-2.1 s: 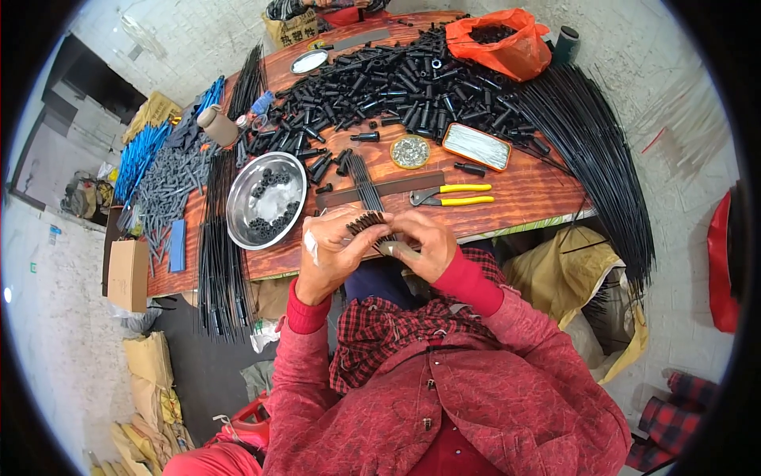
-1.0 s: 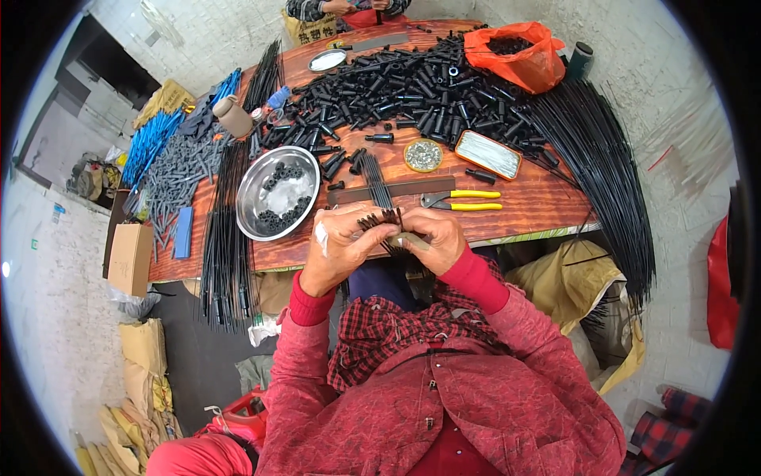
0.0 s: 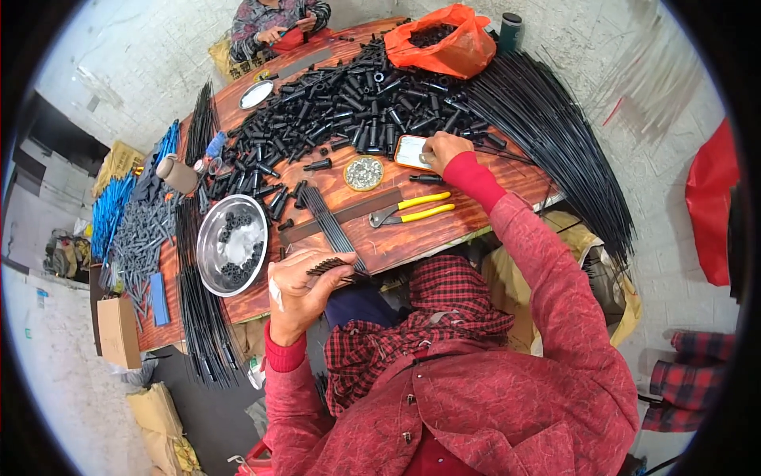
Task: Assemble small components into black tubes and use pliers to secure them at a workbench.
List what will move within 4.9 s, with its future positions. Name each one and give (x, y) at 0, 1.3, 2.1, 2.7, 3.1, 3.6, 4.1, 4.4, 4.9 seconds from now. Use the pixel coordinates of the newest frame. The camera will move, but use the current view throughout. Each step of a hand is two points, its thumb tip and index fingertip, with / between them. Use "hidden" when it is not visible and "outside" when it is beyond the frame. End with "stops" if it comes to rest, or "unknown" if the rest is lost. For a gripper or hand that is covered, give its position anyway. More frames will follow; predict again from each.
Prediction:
thin silver wire: hidden (356, 231) (355, 235) (355, 240) (353, 244) (350, 248) (345, 251) (337, 254) (332, 259)
left hand: (343, 267)/(345, 258) (343, 256)/(345, 243) (351, 257)/(351, 239) (353, 260)/(353, 241) (357, 261)/(357, 242) (359, 264)/(356, 250) (363, 270)/(360, 248) (366, 267)/(364, 247) (383, 271)/(387, 266)
right hand: (426, 156)/(427, 151) (399, 221)/(370, 218) (397, 224)/(366, 222) (402, 240)/(371, 234) (398, 223)/(366, 228) (396, 231)/(364, 232) (378, 244)/(357, 236) (371, 254)/(346, 237) (361, 261)/(340, 246)

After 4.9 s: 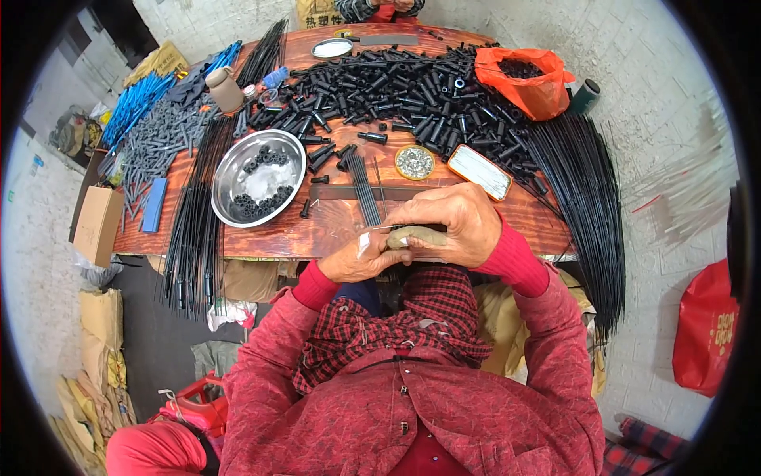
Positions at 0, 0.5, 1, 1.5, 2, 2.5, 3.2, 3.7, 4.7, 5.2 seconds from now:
bundle of black umbrella ribs: (373, 221) (369, 218) (377, 212) (374, 208) (369, 206) (381, 219) (380, 221) (380, 218) (378, 219) (374, 216)
thin silver wire: (380, 227) (381, 233) (374, 256) (370, 255) (361, 231) (366, 246) (382, 221) (344, 245) (345, 248) (344, 259)
left hand: (409, 259)/(411, 257) (389, 273)/(399, 238) (406, 272)/(416, 227) (387, 255)/(397, 219) (394, 266)/(393, 214) (394, 265)/(399, 211) (394, 263)/(403, 208) (393, 262)/(398, 209) (390, 262)/(397, 208) (388, 265)/(390, 209)
right hand: (407, 240)/(393, 218) (395, 246)/(383, 226) (388, 267)/(375, 252) (385, 264)/(368, 246) (379, 247)/(365, 220) (471, 158)/(466, 147) (431, 239)/(429, 223) (474, 168)/(478, 164) (476, 162)/(477, 161) (487, 161)/(488, 159)

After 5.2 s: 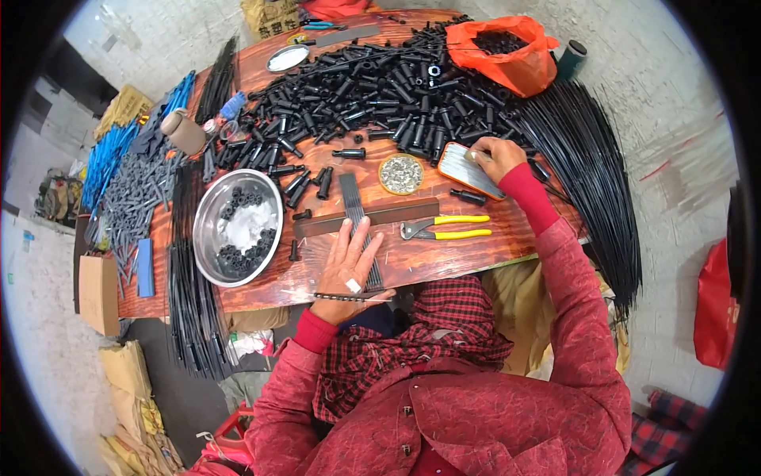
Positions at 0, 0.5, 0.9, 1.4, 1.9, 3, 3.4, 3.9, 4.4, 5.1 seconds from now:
thin silver wire: (342, 297) (339, 312) (359, 318) (371, 324) (371, 325) (366, 330) (365, 329) (363, 328) (369, 321) (369, 314)
thin silver wire: hidden (456, 150) (358, 168) (361, 170) (360, 171) (359, 172) (358, 172) hidden hidden hidden
left hand: (389, 292)/(380, 235) (391, 290)/(378, 237) (389, 288)/(377, 236) (361, 270)/(379, 235) (390, 289)/(377, 238) (391, 289)/(378, 238) unknown
right hand: (476, 154)/(476, 151) (457, 155)/(455, 155) (374, 166)/(363, 161) (373, 168)/(364, 166) (375, 170)/(366, 166) (375, 171)/(365, 168) (371, 169)/(363, 166) (365, 171)/(360, 161) (367, 168)/(361, 163) (361, 169)/(354, 164)

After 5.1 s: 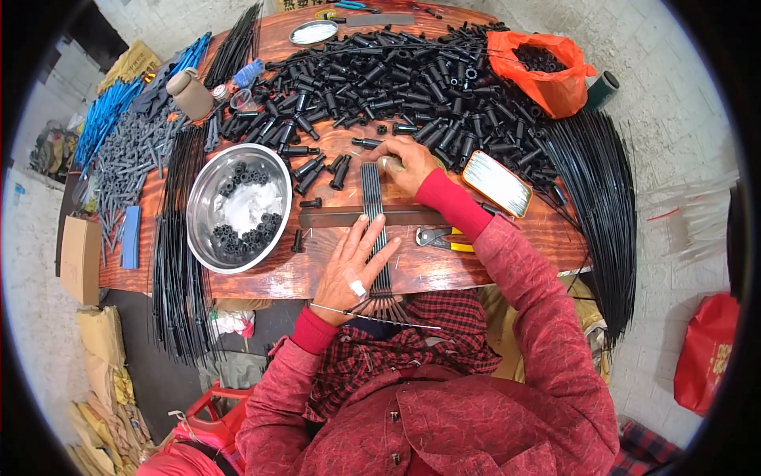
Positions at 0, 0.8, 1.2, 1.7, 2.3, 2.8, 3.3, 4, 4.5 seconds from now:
bundle of black umbrella ribs: (378, 250) (378, 250) (378, 251) (374, 251) (389, 290) (390, 284) (387, 307) hidden hidden
thin silver wire: (375, 319) (375, 327) (376, 331) (354, 289) (355, 339) (357, 339) (360, 399) hidden hidden
right hand: (384, 162)/(377, 156) (384, 164)/(375, 159) (380, 163)/(367, 156) (403, 302)/(375, 277) (389, 348)/(383, 333) (391, 349)/(379, 332) (475, 199)/(471, 190) (488, 173)/(488, 169) (491, 166)/(490, 164)

